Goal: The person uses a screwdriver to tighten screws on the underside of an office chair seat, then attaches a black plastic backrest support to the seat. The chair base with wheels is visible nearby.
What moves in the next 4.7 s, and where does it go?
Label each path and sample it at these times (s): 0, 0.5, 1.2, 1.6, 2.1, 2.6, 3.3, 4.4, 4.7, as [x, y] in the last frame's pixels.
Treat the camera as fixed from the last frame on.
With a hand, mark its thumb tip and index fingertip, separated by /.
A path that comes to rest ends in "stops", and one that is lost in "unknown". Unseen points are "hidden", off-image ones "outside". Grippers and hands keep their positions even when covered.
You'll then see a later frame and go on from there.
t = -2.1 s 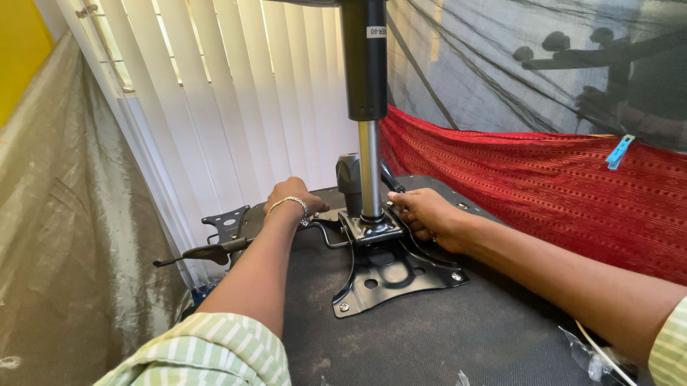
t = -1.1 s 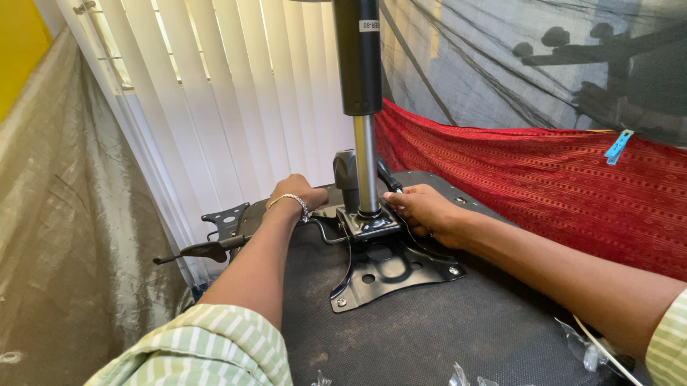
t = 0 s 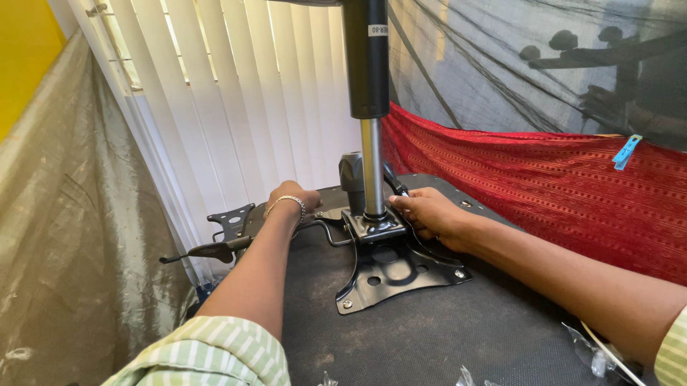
black-handled screwdriver: [397, 186] [398, 186] [451, 153] [446, 161] [392, 210] [397, 231] [397, 232] [398, 235] [399, 239]
left hand: [315, 205]/[308, 205] [321, 203]/[308, 202] [295, 164]/[308, 157] [308, 183]/[315, 176] [383, 243]/[352, 231] [374, 244]/[343, 240] [382, 245]/[348, 250] [366, 256]/[344, 253] [365, 258]/[345, 254]
right hand: [392, 198]/[405, 211] [393, 197]/[405, 212] [429, 159]/[417, 171] [412, 171]/[410, 167] [388, 235]/[396, 223] [407, 239]/[391, 203] [406, 242]/[388, 206] [405, 243]/[391, 214] [408, 244]/[398, 218]

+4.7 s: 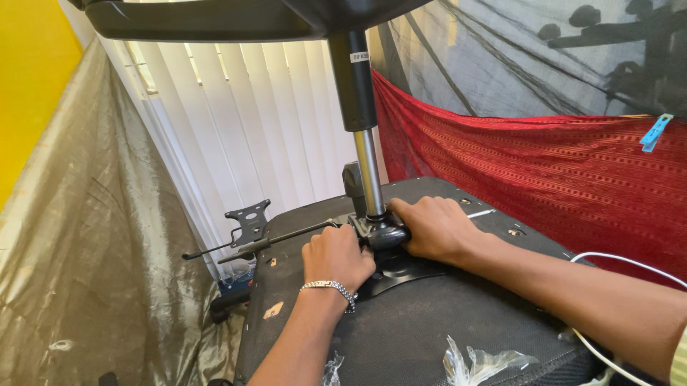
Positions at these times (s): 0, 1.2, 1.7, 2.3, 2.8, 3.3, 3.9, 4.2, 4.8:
black-handled screwdriver: [399, 232] [444, 162] [460, 203] [497, 220] [480, 217] [486, 229] [471, 221] [459, 218] [431, 235]
left hand: [368, 250]/[350, 247] [387, 214]/[376, 222] [437, 242]/[422, 224] [471, 243]/[461, 224] [465, 227]/[455, 229] [462, 236]/[462, 234] [448, 228]/[444, 228] [427, 212]/[431, 215] [377, 212]/[383, 198]
right hand: [408, 236]/[398, 212] [422, 180]/[449, 182] [444, 230]/[427, 210] [490, 227]/[492, 212] [466, 225]/[464, 220] [465, 238]/[463, 243] [448, 219]/[453, 233] [441, 219]/[445, 231] [401, 238]/[409, 248]

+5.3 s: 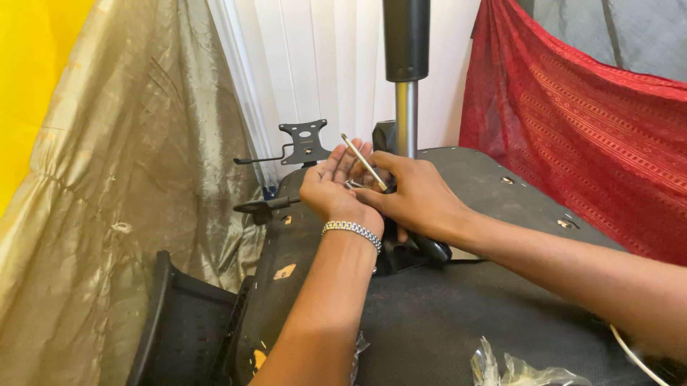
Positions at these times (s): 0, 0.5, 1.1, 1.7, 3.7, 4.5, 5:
black-handled screwdriver: [394, 196] [397, 196] [397, 221] [394, 239] [388, 230] [386, 232] [401, 220]
black plastic loop-shaped support with lattice bar: [231, 335] [231, 335] [239, 338] [244, 340] hidden [246, 307] [236, 251]
bunch of small silver screws: [352, 186] [364, 181] [362, 215] [361, 236] [360, 225] [356, 226] [376, 213]
left hand: [325, 163]/[343, 149] [320, 155]/[359, 133] [289, 173]/[313, 185] [267, 272]/[265, 283] unknown
right hand: [357, 196]/[361, 169] [365, 191]/[377, 188] [367, 219]/[359, 220] [357, 243]/[360, 242] [358, 231]/[360, 230] [356, 230]/[355, 229] [373, 200]/[370, 206]

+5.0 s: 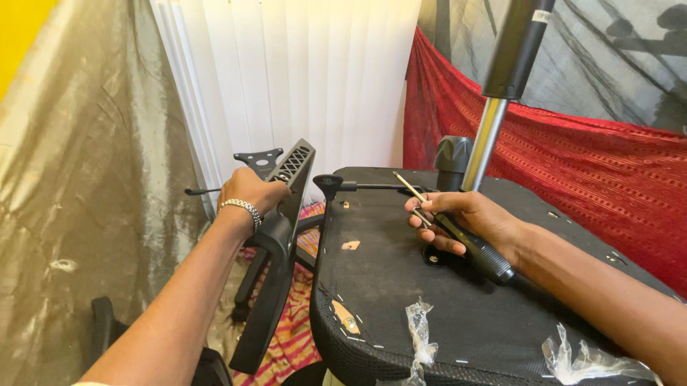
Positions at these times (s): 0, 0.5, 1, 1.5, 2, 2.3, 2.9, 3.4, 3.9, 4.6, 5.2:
black-handled screwdriver: [448, 225] [459, 229] [469, 214] [462, 223] [462, 205] [456, 209] [446, 212] [445, 214] [442, 211] [431, 221] [420, 213]
black plastic loop-shaped support with lattice bar: [275, 247] [279, 206] [333, 245] [313, 249] [333, 264] [302, 261] [255, 255] [135, 209] [91, 219] [214, 267] [232, 255]
left hand: [281, 195]/[264, 196] [264, 103]/[258, 108] [313, 53]/[325, 64] [385, 114]/[367, 137] [331, 139]/[343, 148] [307, 139]/[315, 146] [157, 115]/[196, 111] [75, 73]/[90, 73] [199, 127]/[171, 115] [269, 179]/[279, 186] [286, 178]/[298, 181]
right hand: [424, 207]/[417, 213] [422, 197]/[423, 209] [438, 166]/[443, 192] [442, 163]/[421, 187] [423, 186]/[405, 186] [420, 176]/[409, 194] [406, 178]/[413, 201] [407, 181]/[412, 202] [405, 180]/[404, 201] [395, 189]/[381, 206] [387, 183]/[372, 198]

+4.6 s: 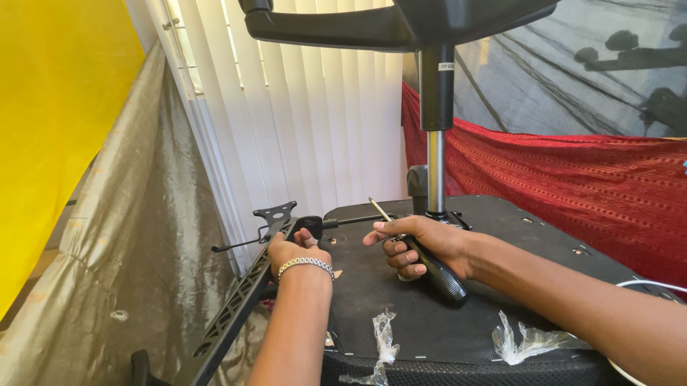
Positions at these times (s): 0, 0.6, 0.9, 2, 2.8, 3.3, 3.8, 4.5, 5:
black-handled screwdriver: [416, 250] [406, 244] [380, 249] [345, 249] [358, 263] [365, 248] [389, 247] stops
black plastic loop-shaped support with lattice bar: [238, 320] [254, 306] [257, 311] [266, 320] [319, 330] [313, 316] [320, 317] [311, 313] [318, 316]
left hand: [277, 234]/[288, 239] [292, 231]/[305, 232] [287, 234]/[313, 235] [281, 242]/[314, 236] [331, 204]/[327, 223] [323, 250]/[330, 257] [334, 250]/[337, 259] [344, 247]/[346, 253] [342, 247]/[344, 253]
right hand: [378, 226]/[370, 243] [370, 223]/[362, 237] [343, 227]/[340, 243] [294, 239]/[310, 255] [309, 237]/[320, 245] [325, 246]/[333, 258] [347, 240]/[353, 252] stops

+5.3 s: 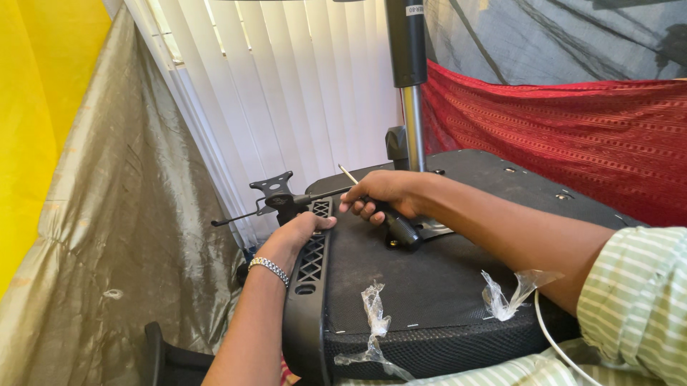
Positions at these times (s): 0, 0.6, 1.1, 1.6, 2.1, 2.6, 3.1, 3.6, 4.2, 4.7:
black-handled screwdriver: [381, 208] [408, 210] [396, 210] [394, 215] [389, 218] [381, 224] [363, 235] [363, 232] [382, 213] [355, 233]
black plastic loop-shaped support with lattice bar: [307, 287] [304, 288] [294, 280] [295, 286] [302, 290] [305, 291] [303, 298] stops
bunch of small silver screws: hidden hidden [369, 208] [362, 221] [356, 224] [346, 234] [318, 254] [310, 257] [336, 227] [311, 263]
left hand: [332, 222]/[330, 231] [333, 223]/[312, 237] [329, 218]/[320, 237] [304, 232]/[312, 244] [295, 249]/[297, 248] [285, 246]/[291, 242] [307, 261]/[313, 249] [323, 267]/[310, 253] [319, 282]/[295, 280] [314, 304]/[319, 279]
right hand: [344, 198]/[344, 212] [373, 206]/[366, 212] [361, 194]/[355, 207] [356, 211]/[354, 216] [345, 210]/[348, 215] [332, 221]/[337, 227] [311, 244]/[319, 244] [314, 244]/[318, 244] [337, 218]/[339, 219] [314, 261]/[311, 254]

